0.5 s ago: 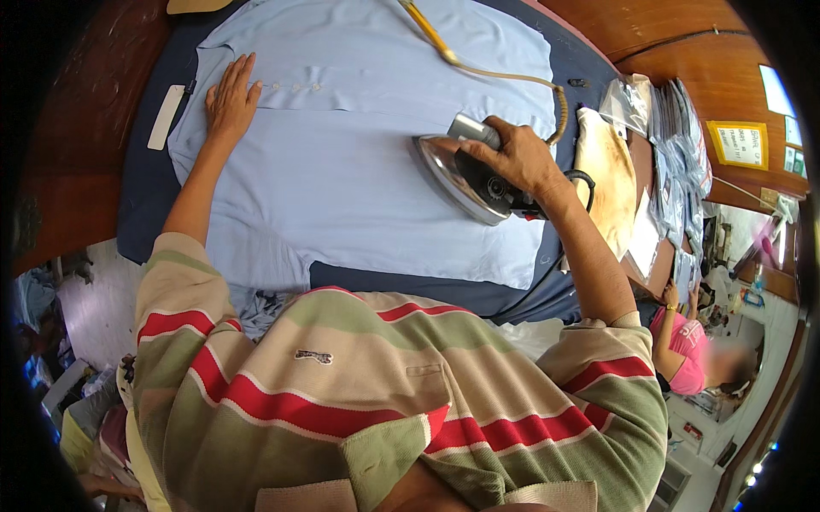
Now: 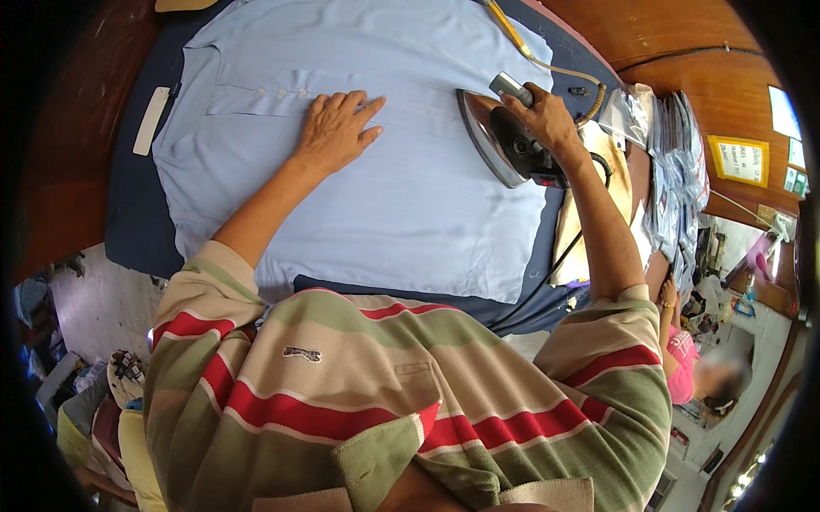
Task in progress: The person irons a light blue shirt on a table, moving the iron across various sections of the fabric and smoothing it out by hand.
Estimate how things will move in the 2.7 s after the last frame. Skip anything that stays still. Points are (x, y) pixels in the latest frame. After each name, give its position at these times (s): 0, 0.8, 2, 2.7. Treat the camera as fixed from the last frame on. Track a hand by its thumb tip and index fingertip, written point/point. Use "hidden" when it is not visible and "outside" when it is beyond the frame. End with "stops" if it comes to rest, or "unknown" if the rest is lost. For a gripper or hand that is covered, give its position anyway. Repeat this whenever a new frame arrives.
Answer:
steam iron: (506, 138) (425, 119) (422, 105) (600, 204)
left hand: (373, 131)/(379, 103) (240, 82)/(232, 58) (254, 91)/(241, 68) (276, 287)/(281, 276)
right hand: (502, 103)/(515, 104) (402, 92)/(422, 81) (400, 95)/(411, 73) (608, 178)/(618, 164)

